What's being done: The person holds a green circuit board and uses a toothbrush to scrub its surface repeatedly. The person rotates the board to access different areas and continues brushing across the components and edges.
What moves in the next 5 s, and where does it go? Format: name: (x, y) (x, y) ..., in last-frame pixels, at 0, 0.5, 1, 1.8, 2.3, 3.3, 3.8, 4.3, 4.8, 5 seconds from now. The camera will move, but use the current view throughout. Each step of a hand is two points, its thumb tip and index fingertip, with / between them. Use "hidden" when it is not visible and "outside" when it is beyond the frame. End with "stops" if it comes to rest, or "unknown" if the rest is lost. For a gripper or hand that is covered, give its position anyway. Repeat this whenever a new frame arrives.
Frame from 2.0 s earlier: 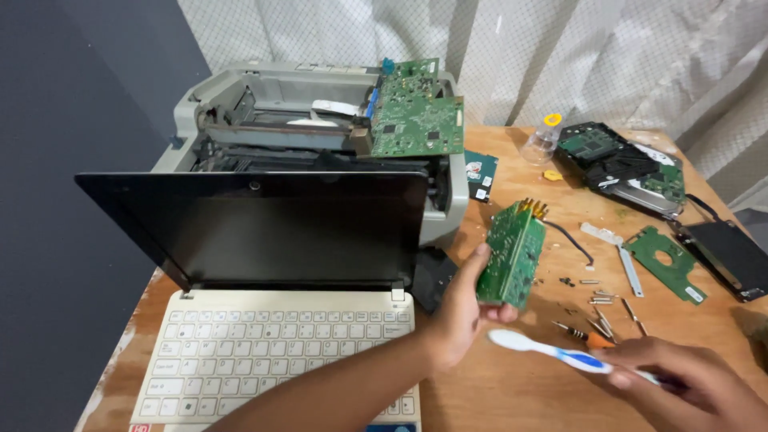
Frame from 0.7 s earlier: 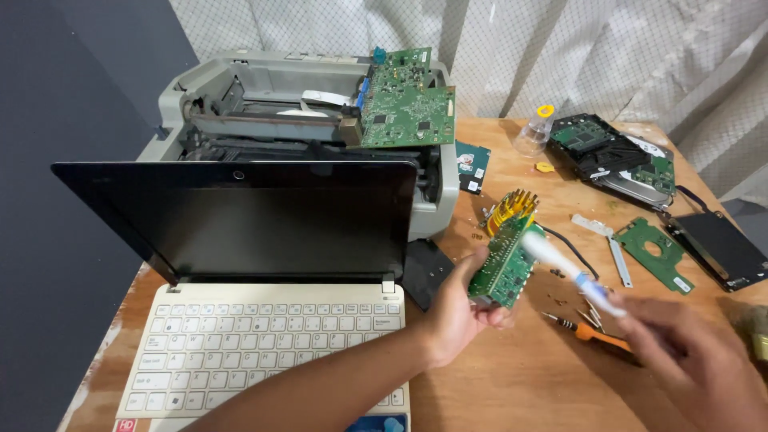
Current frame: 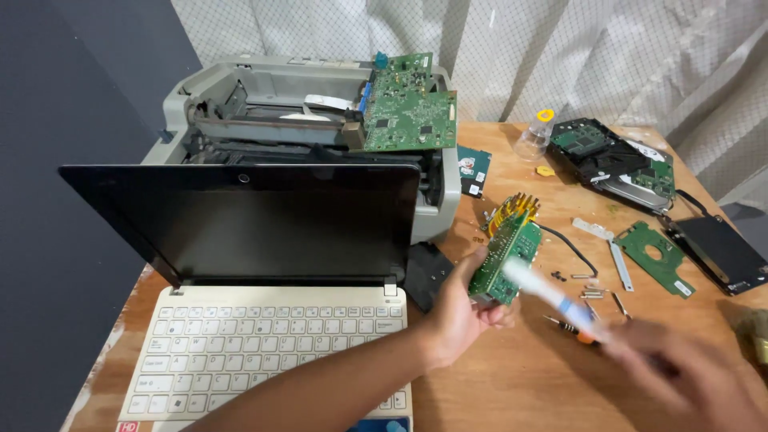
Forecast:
green circuit board with metal heatsink: (505, 260) (507, 257) (507, 249) (530, 273) (532, 285) (505, 273) (508, 273) (515, 273) (514, 280) (520, 288)
white and blue toothbrush: (565, 306) (583, 267) (604, 294) (597, 282) (622, 333) (571, 316) (581, 303) (570, 300) (575, 301) (612, 281)
left hand: (485, 248)/(498, 295) (485, 245)/(517, 282) (507, 254)/(484, 221) (534, 276)/(517, 255) (554, 304)/(540, 270) (480, 244)/(563, 279) (496, 256)/(528, 255) (483, 256)/(525, 251) (485, 255)/(539, 248) (526, 279)/(521, 255)
right hand: (618, 353)/(609, 338) (627, 321)/(623, 317) (650, 354)/(634, 323) (639, 341)/(623, 304) (682, 377)/(658, 352) (592, 335)/(583, 333) (617, 359)/(616, 322) (612, 355)/(600, 324) (621, 350)/(607, 323) (659, 333)/(649, 311)

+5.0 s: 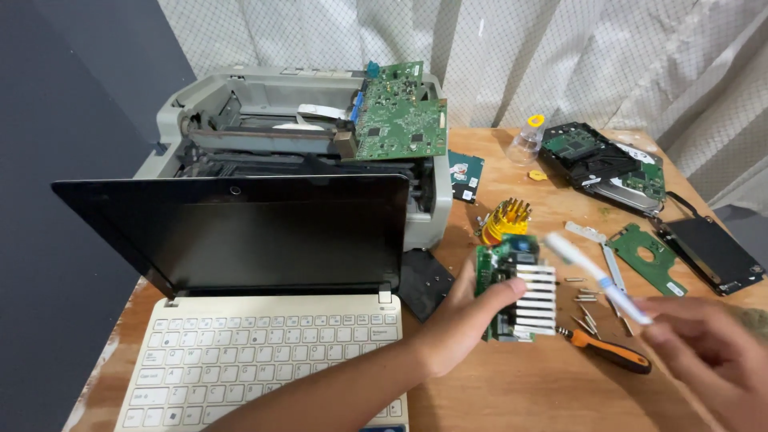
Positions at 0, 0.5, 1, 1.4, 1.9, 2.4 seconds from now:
green circuit board with metal heatsink: (514, 292) (521, 304) (520, 369) (523, 361) (530, 353) (546, 364)
white and blue toothbrush: (605, 283) (595, 286) (619, 269) (608, 272) (619, 269) (593, 278)
left hand: (518, 283)/(514, 259) (538, 292)/(527, 258) (560, 390)/(529, 327) (546, 365)/(515, 331) (530, 371)/(521, 323) (565, 393)/(535, 299)
right hand: (652, 334)/(642, 313) (646, 335)/(626, 310) (666, 323)/(648, 292) (658, 324)/(639, 297) (657, 327)/(640, 293) (575, 346)/(606, 373)

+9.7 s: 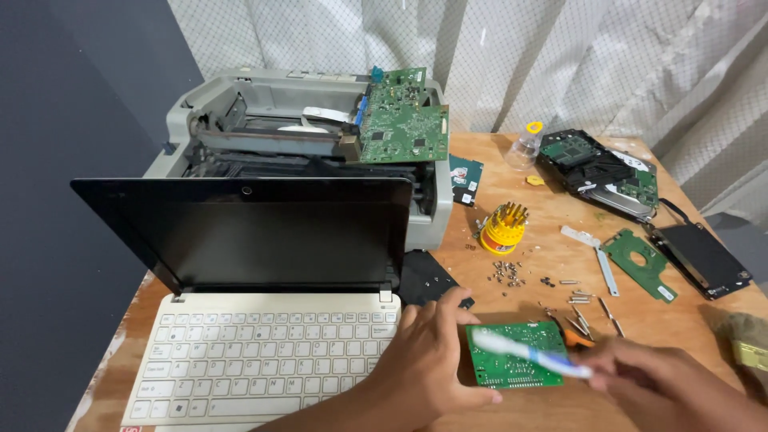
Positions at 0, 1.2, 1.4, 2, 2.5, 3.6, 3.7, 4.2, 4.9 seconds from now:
green circuit board with metal heatsink: (516, 355) (512, 344) (512, 344) (512, 345) (512, 345) (512, 346) (511, 347) (510, 347) (533, 342)
white and blue toothbrush: (534, 354) (534, 364) (528, 372) (529, 352) (543, 370) (590, 368) (563, 372) (570, 359) (658, 279)
left hand: (498, 405)/(468, 294) (489, 384)/(469, 295) (489, 386)/(468, 293) (491, 385)/(466, 290) (491, 386)/(468, 291) (486, 386)/(471, 299) (486, 386)/(471, 298) (486, 386)/(472, 299) (517, 399)/(491, 314)
right hand: (591, 384)/(590, 390) (593, 383)/(569, 373) (586, 387)/(561, 381) (583, 374)/(563, 373) (602, 384)/(576, 380) (645, 392)/(619, 379) (624, 389)/(600, 382) (631, 375)/(612, 365) (564, 347)/(602, 351)

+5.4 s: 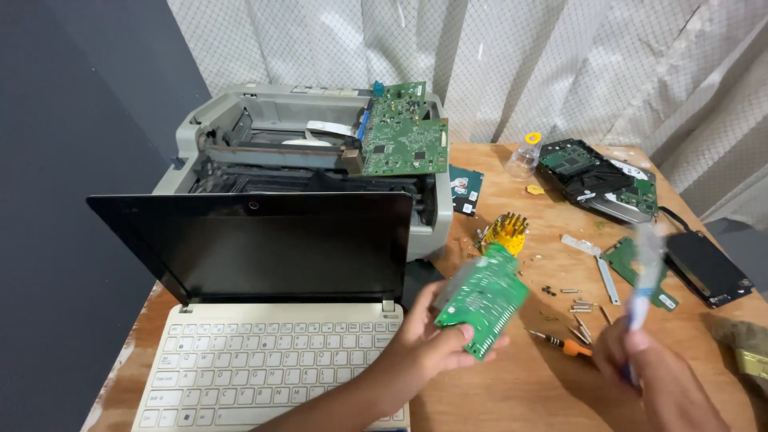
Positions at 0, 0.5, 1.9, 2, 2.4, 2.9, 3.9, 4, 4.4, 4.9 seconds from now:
green circuit board with metal heatsink: (482, 300) (486, 312) (488, 307) (490, 308) (492, 317) (493, 315) (492, 314) (492, 314) (490, 321) (488, 322)
white and blue toothbrush: (643, 293) (573, 316) (533, 335) (525, 347) (550, 316) (545, 342) (536, 349) (550, 327) stops
left hand: (473, 330)/(469, 287) (480, 348)/(474, 279) (457, 302)/(478, 276) (460, 308)/(483, 280) (461, 312)/(489, 285) stops
right hand: (628, 330)/(599, 348) (611, 361)/(599, 329) (579, 377)/(560, 349) (577, 376)/(559, 352) (591, 367)/(572, 343) (591, 378)/(572, 355) (590, 381)/(570, 358) (593, 375)/(577, 348) (597, 364)/(580, 336) (597, 363)/(577, 335)

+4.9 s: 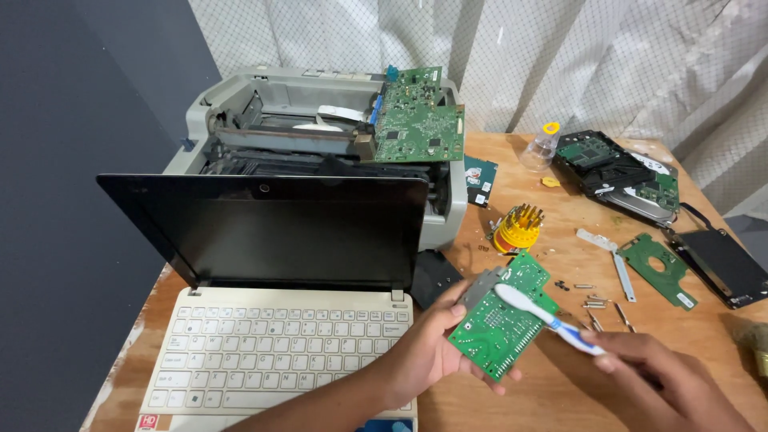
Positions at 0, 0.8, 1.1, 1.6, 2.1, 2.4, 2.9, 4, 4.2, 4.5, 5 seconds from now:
green circuit board with metal heatsink: (500, 316) (490, 302) (489, 303) (486, 304) (481, 300) (479, 297) (479, 300) (482, 291) (486, 285) (489, 288) (496, 299)
white and blue toothbrush: (556, 324) (552, 332) (559, 326) (559, 340) (578, 322) (569, 335) (589, 316) (569, 342) (610, 335) (571, 360) (567, 340)
left hand: (471, 304)/(502, 278) (455, 293)/(492, 266) (456, 294)/(492, 263) (455, 292)/(496, 268) (448, 285)/(491, 267) (442, 284)/(486, 265) (445, 282)/(491, 269) (447, 284)/(473, 257) (447, 282)/(477, 254) (448, 285)/(481, 257) (459, 294)/(479, 264)
right hand: (610, 361)/(591, 332) (610, 367)/(587, 338) (615, 361)/(593, 336) (616, 370)/(595, 345) (622, 368)/(603, 340) (618, 373)/(597, 347) (629, 361)/(615, 337) (624, 378)/(601, 360) (648, 378)/(636, 348) (626, 386)/(605, 366) (620, 379)/(596, 353)

